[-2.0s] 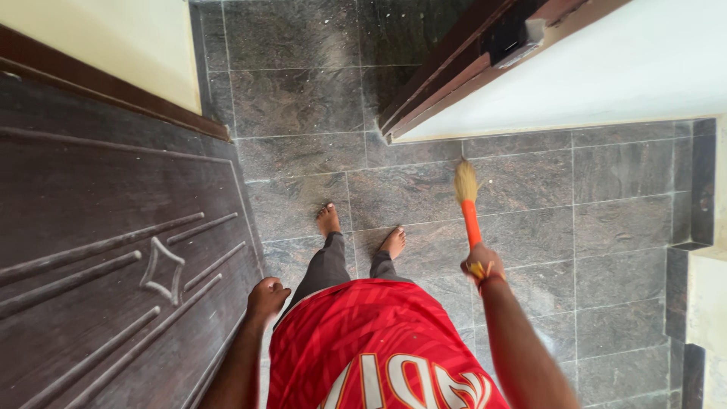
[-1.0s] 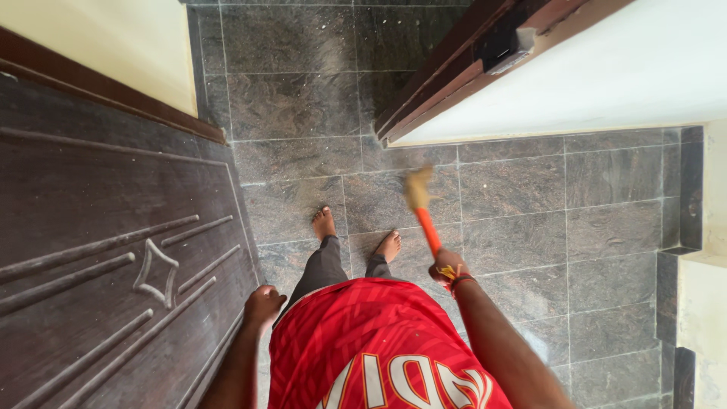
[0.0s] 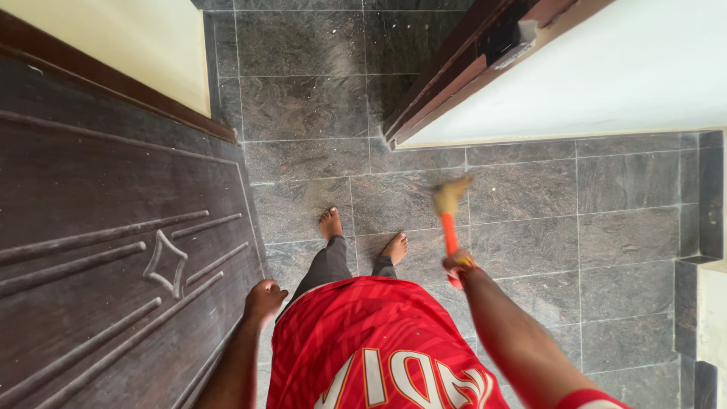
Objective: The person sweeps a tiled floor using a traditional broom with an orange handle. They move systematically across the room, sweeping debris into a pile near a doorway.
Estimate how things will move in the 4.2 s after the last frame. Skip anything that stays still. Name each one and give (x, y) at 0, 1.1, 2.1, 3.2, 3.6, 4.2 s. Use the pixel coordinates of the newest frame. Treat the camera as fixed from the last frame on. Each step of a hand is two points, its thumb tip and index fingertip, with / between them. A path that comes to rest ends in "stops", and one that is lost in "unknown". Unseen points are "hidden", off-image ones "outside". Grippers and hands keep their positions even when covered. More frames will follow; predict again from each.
grass broom with orange handle: (448, 220) (373, 213) (318, 193) (336, 168) (336, 180) (374, 95)
left hand: (285, 291)/(274, 284) (306, 225)/(302, 219) (286, 240)/(280, 238) (313, 232)/(304, 229) (306, 244)/(295, 241) (310, 239)/(300, 236)
right hand: (448, 269)/(446, 253) (384, 249)/(387, 252) (405, 201)/(380, 190) (424, 169)/(397, 160) (394, 184)/(383, 179) (422, 162)/(417, 135)

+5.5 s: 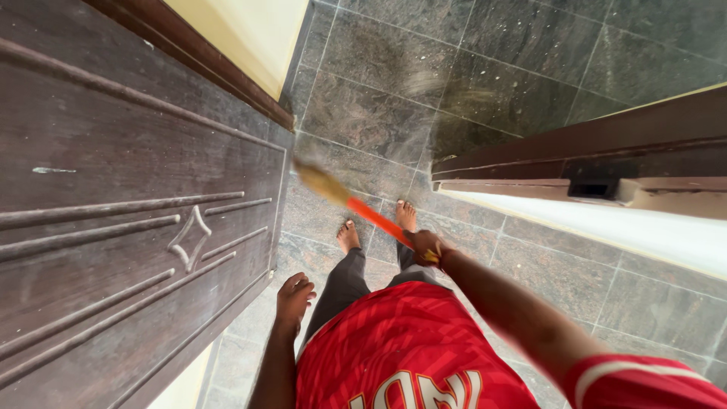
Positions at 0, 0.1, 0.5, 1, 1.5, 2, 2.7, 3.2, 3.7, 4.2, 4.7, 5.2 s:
grass broom with orange handle: (357, 206) (348, 219) (372, 170) (373, 166) (342, 186) (324, 210) (315, 162) (303, 142) (434, 99) (339, 91) (350, 57) (333, 44)
left hand: (311, 287)/(305, 276) (308, 291)/(302, 280) (301, 308)/(293, 298) (302, 301)/(295, 290) (297, 309)/(290, 298) (300, 316)/(294, 307) (286, 303)/(285, 295) (265, 290)/(262, 286) (273, 247)/(265, 243) (289, 186)/(285, 183) (269, 182)/(265, 177) (266, 188)/(260, 185)
right hand: (417, 252)/(406, 234) (408, 247)/(395, 234) (394, 220)/(394, 209) (412, 237)/(410, 215) (377, 230)/(376, 217) (364, 248)/(363, 233) (336, 184)/(337, 178) (335, 179)/(335, 173) (424, 149)/(426, 150) (381, 129)/(376, 121) (367, 117)/(372, 109) (330, 101)/(333, 95)

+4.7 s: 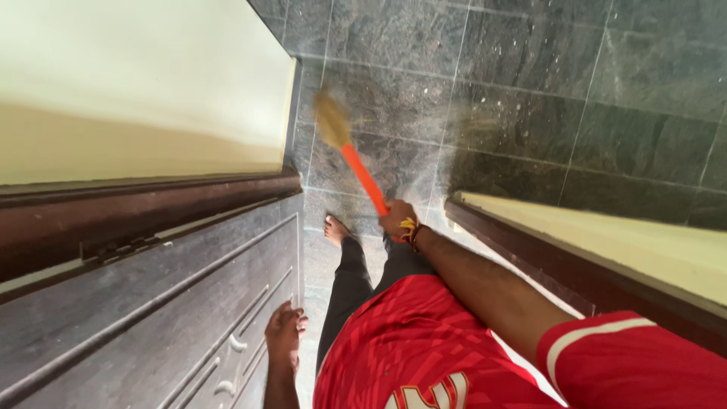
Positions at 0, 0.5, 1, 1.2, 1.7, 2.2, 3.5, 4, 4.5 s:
grass broom with orange handle: (352, 159) (333, 151) (393, 141) (386, 121) (342, 144) (340, 119) (439, 54) (350, 52) (441, 24)
left hand: (297, 314)/(291, 303) (294, 317)/(287, 307) (291, 298)/(289, 295) (283, 282)/(281, 279) (270, 219)/(271, 215) (267, 187)/(268, 189) (249, 127)/(246, 129) (294, 82)/(285, 76) (292, 45)/(287, 45)
right hand: (378, 217)/(381, 205) (340, 209)/(341, 199) (379, 189)/(385, 183) (376, 174)/(378, 169) (357, 187)/(360, 180) (368, 190)/(375, 173) (425, 115)/(427, 112) (388, 106)/(389, 91) (421, 83)/(426, 83)

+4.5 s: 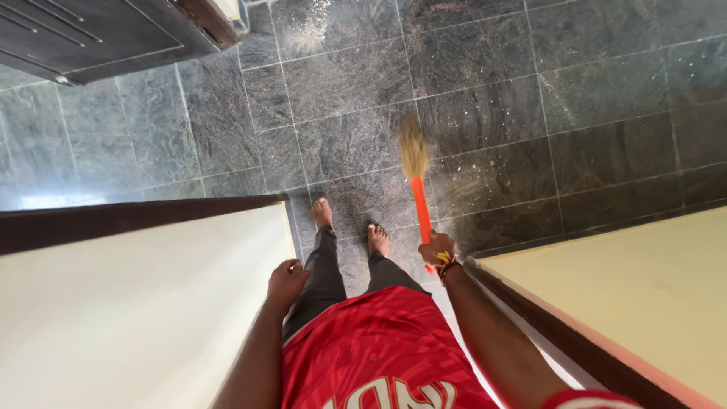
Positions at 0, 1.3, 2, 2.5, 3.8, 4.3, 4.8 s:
grass broom with orange handle: (418, 190) (436, 155) (455, 197) (416, 211) (219, 22) (202, 25) outside
left hand: (306, 270)/(299, 263) (271, 195)/(268, 191) (267, 183)/(263, 178) (324, 167)/(321, 153) (233, 59)/(233, 64) (185, 79)/(179, 85) (161, 49)/(155, 56)
right hand: (421, 247)/(424, 240) (406, 216)/(420, 207) (458, 255)/(460, 253) (451, 284)/(450, 263) (268, 72)/(272, 73) (358, 118)/(368, 122) (366, 108)/(376, 111)

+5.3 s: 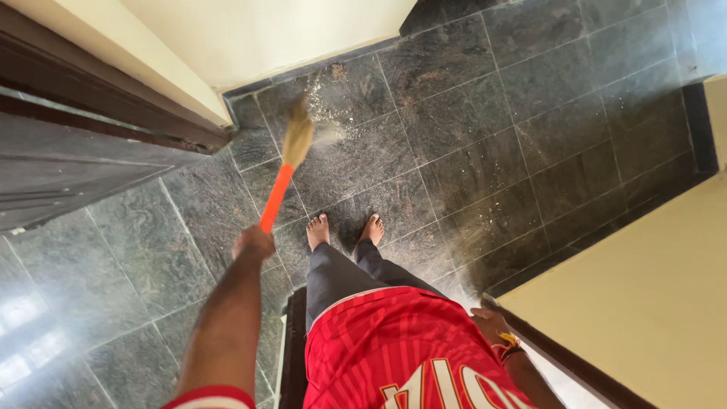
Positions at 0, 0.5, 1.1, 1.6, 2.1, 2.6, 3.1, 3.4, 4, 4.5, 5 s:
grass broom with orange handle: (284, 174) (271, 149) (303, 152) (304, 105) (308, 113) (320, 133) (305, 151) (360, 187) (236, 168) (345, 196) (271, 182)
left hand: (270, 233)/(258, 236) (254, 217)/(238, 217) (268, 218)/(252, 214) (276, 152)/(264, 152) (267, 172)/(250, 166) (276, 189)/(258, 184) (281, 192)/(268, 193) (324, 233)/(312, 232) (232, 228)/(217, 230) (314, 249)/(301, 247) (263, 252)/(250, 251)
right hand: (467, 312)/(465, 306) (465, 304)/(464, 295) (458, 323)/(453, 316) (465, 332)/(464, 324) (461, 342)/(451, 335) (461, 335)/(461, 327) (466, 316)/(450, 312) (456, 303)/(448, 296) (466, 305)/(450, 302) (456, 306)/(454, 297) (459, 305)/(457, 296)

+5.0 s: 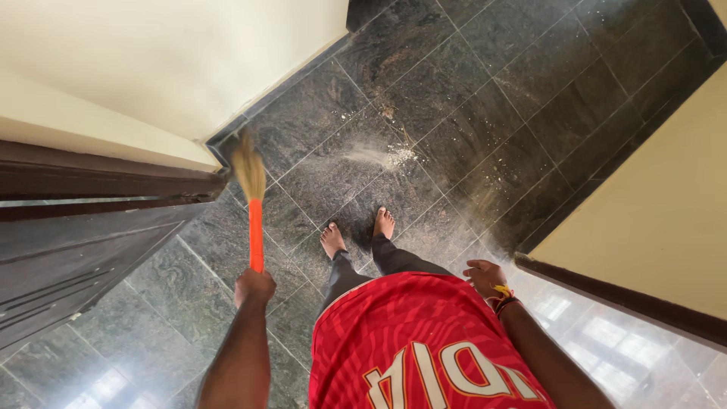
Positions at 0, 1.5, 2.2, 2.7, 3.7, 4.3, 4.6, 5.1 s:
grass broom with orange handle: (256, 208) (385, 168) (345, 204) (436, 185) (413, 161) (405, 161) (389, 99) (400, 95)
left hand: (268, 273)/(257, 276) (354, 217)/(344, 216) (327, 260)/(318, 258) (388, 237)/(376, 226) (374, 218)/(363, 212) (368, 203)/(357, 196) (359, 165)/(346, 158) (355, 122)/(351, 116)
right hand: (469, 268)/(466, 260) (496, 269)/(488, 264) (493, 259)/(479, 256) (489, 282)/(486, 275) (487, 280)/(482, 273) (487, 259)/(483, 255) (501, 227)/(487, 225) (493, 227)/(487, 228)

